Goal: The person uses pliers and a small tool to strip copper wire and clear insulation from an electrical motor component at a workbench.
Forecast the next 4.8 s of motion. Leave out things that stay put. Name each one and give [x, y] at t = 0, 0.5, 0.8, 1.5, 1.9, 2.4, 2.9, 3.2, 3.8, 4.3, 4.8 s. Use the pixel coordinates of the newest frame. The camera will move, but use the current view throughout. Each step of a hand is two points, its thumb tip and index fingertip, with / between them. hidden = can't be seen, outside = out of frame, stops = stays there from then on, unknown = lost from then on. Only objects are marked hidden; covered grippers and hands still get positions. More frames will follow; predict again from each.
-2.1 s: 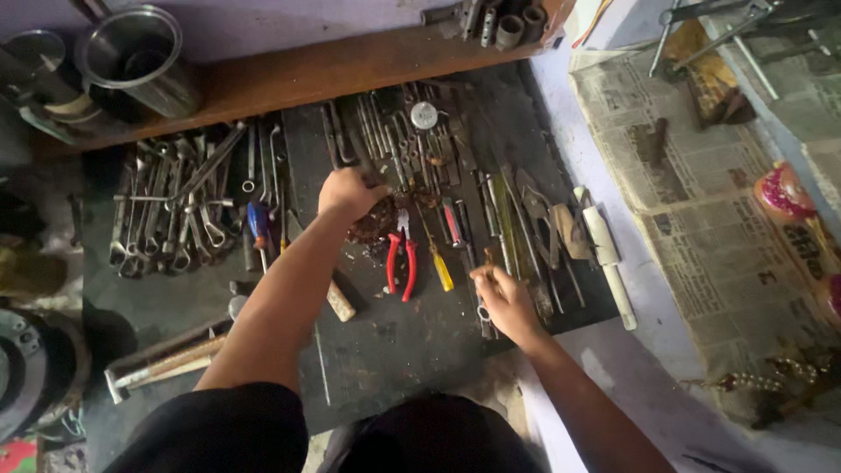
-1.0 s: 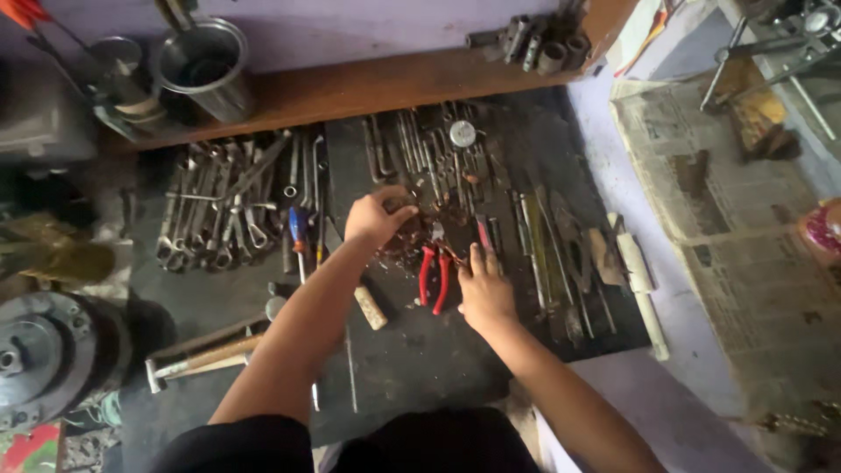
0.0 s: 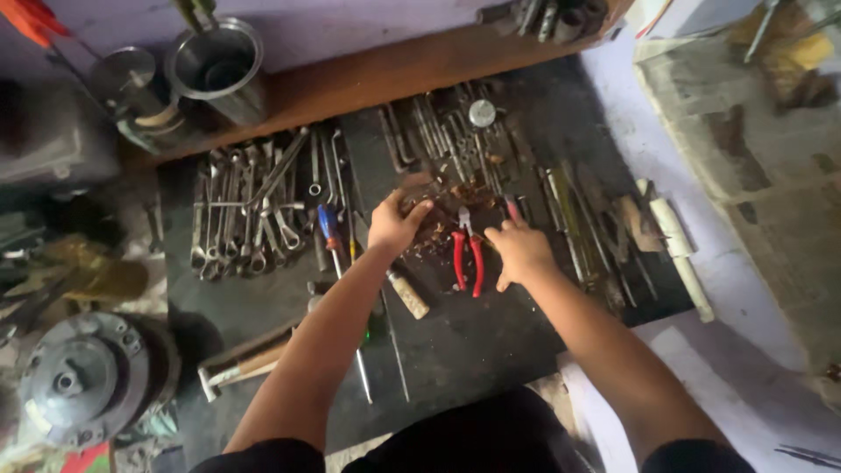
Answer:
round motor stator with copper windings: [423, 221] [421, 217] [423, 219] [415, 228] [414, 220] [410, 201] [410, 219] [417, 194] [423, 199] [420, 215] [415, 212]
small yellow screwdriver: [486, 242] [479, 240] [480, 242] [484, 246] [487, 243] hidden hidden hidden [514, 257] stops
left hand: [427, 206]/[413, 194] [435, 202]/[422, 182] [435, 201]/[422, 180] [426, 212]/[425, 182] [411, 194]/[386, 186] [406, 179]/[396, 177] [416, 237]/[431, 180] [427, 205]/[411, 182] [427, 209]/[408, 178] [416, 215]/[410, 164] [425, 208]/[408, 183]
right hand: [502, 290]/[491, 236] [494, 294]/[487, 239] [493, 294]/[487, 238] [496, 294]/[491, 242] [496, 291]/[495, 242] [496, 297]/[449, 249] [490, 284]/[452, 252] [484, 286]/[450, 255] [458, 296]/[451, 261] [469, 292]/[455, 264] [470, 280]/[459, 259]

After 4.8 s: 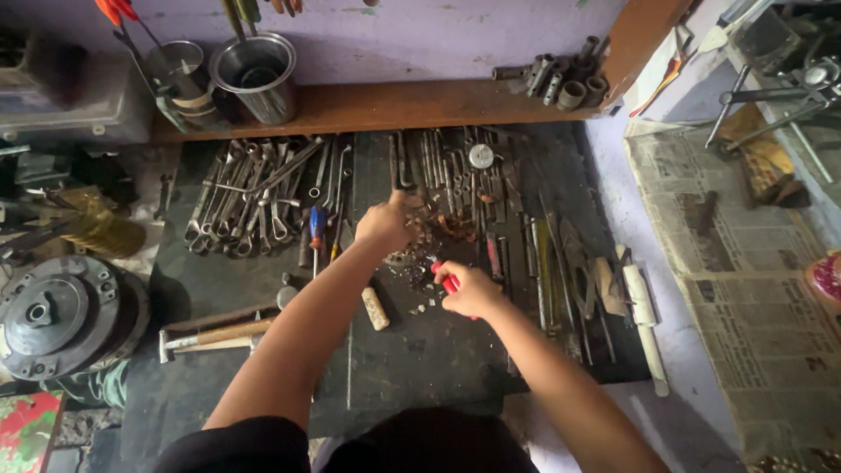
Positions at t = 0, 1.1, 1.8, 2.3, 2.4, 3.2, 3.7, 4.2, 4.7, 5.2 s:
round motor stator with copper windings: [409, 230] [407, 235] [408, 230] [391, 232] [394, 235] [405, 239] stops
red-handled pliers: [448, 281] [465, 261] [441, 264] stops
left hand: [418, 228]/[407, 202] [417, 247]/[395, 220] [417, 247]/[390, 221] [412, 247]/[382, 216] [409, 247]/[378, 217] [409, 247]/[388, 219] [413, 248]/[394, 216] [413, 249]/[394, 216] [414, 249]/[390, 215] [414, 242]/[377, 219]
right hand: [448, 304]/[442, 283] [477, 281]/[472, 270] [448, 232]/[441, 220] [405, 207]/[401, 188] [413, 198]/[409, 186] [428, 255]/[424, 251] [419, 250]/[421, 247] [421, 254]/[422, 253] [420, 262]/[419, 261] [426, 248]/[425, 245]

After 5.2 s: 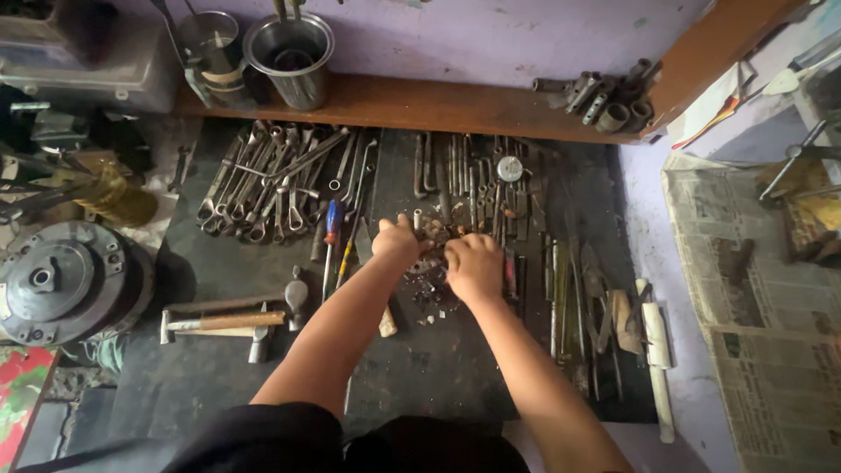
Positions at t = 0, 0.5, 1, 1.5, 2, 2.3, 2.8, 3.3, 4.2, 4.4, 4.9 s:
red-handled pliers: [466, 277] [466, 277] [466, 277] [466, 277] [466, 277] [469, 279] [493, 284] [486, 284] [489, 279] stops
left hand: [433, 245]/[397, 217] [434, 247]/[405, 215] [434, 248]/[405, 211] [435, 244]/[406, 213] [433, 248]/[412, 218] [428, 255]/[431, 214] [427, 240]/[415, 229] [428, 243]/[421, 223] [428, 247]/[421, 211] stops
right hand: [447, 255]/[446, 251] [443, 262]/[440, 260] [448, 262]/[449, 262] [456, 244]/[457, 245] [490, 245]/[491, 243] [465, 290]/[475, 263] [495, 303]/[493, 300] [492, 308]/[474, 300] [499, 306]/[477, 298] [500, 305]/[475, 297] [476, 290]/[486, 277]

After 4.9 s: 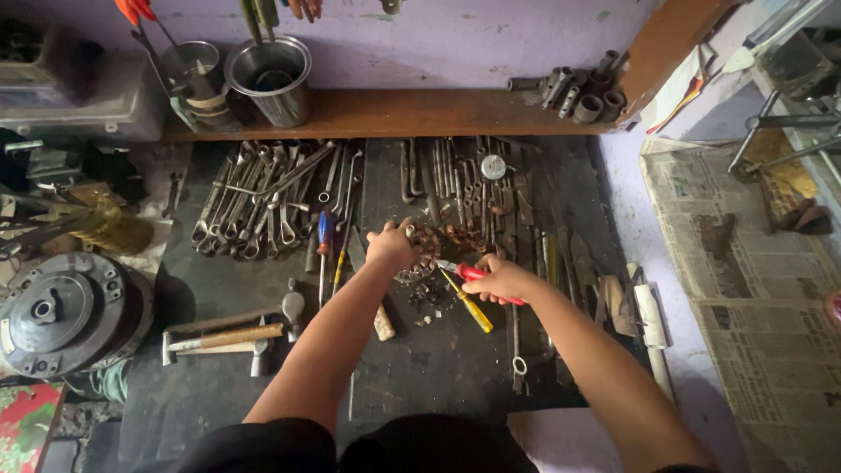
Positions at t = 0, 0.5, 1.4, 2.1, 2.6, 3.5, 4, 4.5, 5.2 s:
red-handled pliers: [473, 275] [471, 272] [469, 277] [503, 270] [480, 270] [469, 270] [462, 268] [470, 268] [470, 273]
right hand: [470, 290]/[479, 276] [462, 287]/[492, 294] [463, 298]/[486, 285] [515, 285]/[520, 260] [498, 281]/[488, 279] [477, 284]/[483, 283] [476, 283]/[482, 279] [481, 282]/[484, 278] [473, 299]/[487, 297]

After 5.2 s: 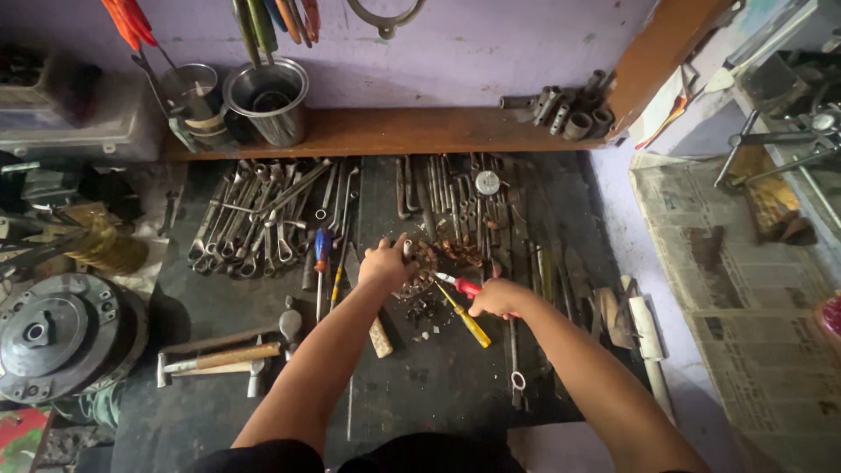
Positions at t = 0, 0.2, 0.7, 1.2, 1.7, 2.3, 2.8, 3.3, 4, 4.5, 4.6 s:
red-handled pliers: [468, 288] [468, 291] [471, 284] [488, 281] [473, 292] [470, 286] [473, 283] [472, 286] [467, 286] [458, 295] [460, 291]
right hand: [471, 314]/[485, 312] [476, 319]/[486, 303] [492, 299]/[490, 280] [503, 298]/[501, 277] [488, 301]/[472, 301] [482, 298]/[468, 293] [460, 276]/[466, 285] [456, 277]/[468, 288] [453, 283]/[470, 282] [450, 301]/[463, 304] [451, 299]/[466, 302]

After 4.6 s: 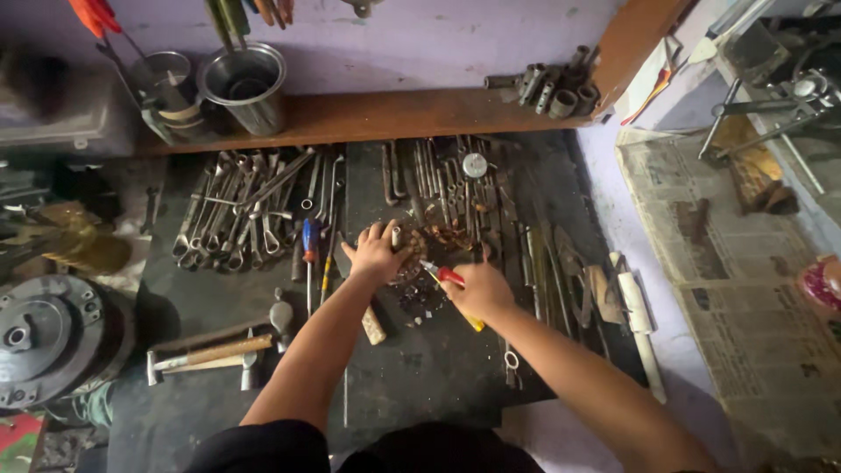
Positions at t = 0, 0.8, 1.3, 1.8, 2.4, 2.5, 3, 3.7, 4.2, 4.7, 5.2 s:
left hand: [411, 251]/[393, 222] [407, 232]/[386, 220] [403, 233]/[386, 220] [401, 233]/[384, 218] [406, 237]/[387, 221] [408, 241]/[388, 221] stops
right hand: [441, 285]/[456, 287] [444, 274]/[463, 276] [444, 282]/[459, 285] [436, 261]/[453, 260] [447, 286]/[455, 271] [452, 292]/[453, 267] [447, 292]/[454, 297] [456, 298]/[463, 288] [467, 277]/[459, 277] [474, 283]/[461, 283] [481, 280]/[465, 283]

